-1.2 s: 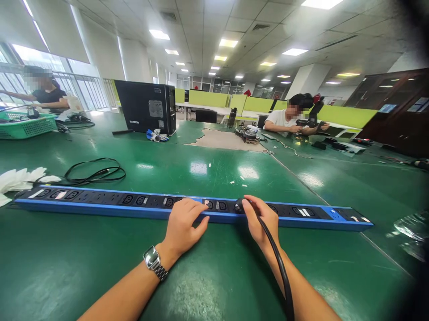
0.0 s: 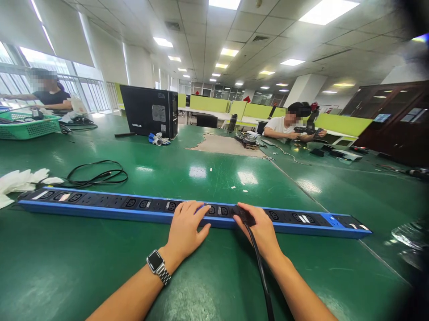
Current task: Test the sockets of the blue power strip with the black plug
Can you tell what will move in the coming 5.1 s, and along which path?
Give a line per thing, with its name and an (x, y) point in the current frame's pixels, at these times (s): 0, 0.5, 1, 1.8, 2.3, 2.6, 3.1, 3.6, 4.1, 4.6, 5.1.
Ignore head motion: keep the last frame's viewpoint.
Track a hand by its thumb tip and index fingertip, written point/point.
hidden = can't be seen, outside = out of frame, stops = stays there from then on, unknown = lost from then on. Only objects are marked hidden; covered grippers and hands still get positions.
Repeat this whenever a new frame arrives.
black plug with thick cable: (243, 215) (240, 214) (240, 214) (241, 214) (240, 212) (303, 198) (244, 215) (245, 209) (241, 212) stops
left hand: (208, 222)/(210, 209) (210, 225)/(208, 204) (210, 227)/(209, 204) (209, 228)/(209, 205) (211, 228)/(210, 203) (213, 231)/(210, 203) (211, 226)/(209, 201) stops
right hand: (236, 216)/(237, 206) (265, 168)/(273, 187) (228, 180)/(242, 195) (242, 219)/(238, 205) (227, 205)/(232, 209) (297, 188)/(275, 199) (240, 204)/(234, 207) (234, 204)/(235, 204) (240, 224)/(235, 204) (230, 180)/(243, 193) (245, 184)/(248, 195)

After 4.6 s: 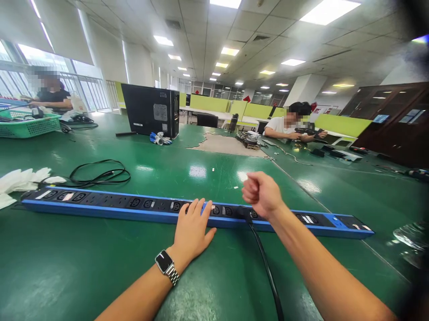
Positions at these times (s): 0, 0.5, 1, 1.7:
black plug with thick cable: (245, 214) (245, 214) (245, 213) (255, 211)
right hand: (235, 181)/(248, 194) (249, 185)/(252, 195) (233, 209)/(239, 208) (246, 200)/(245, 211)

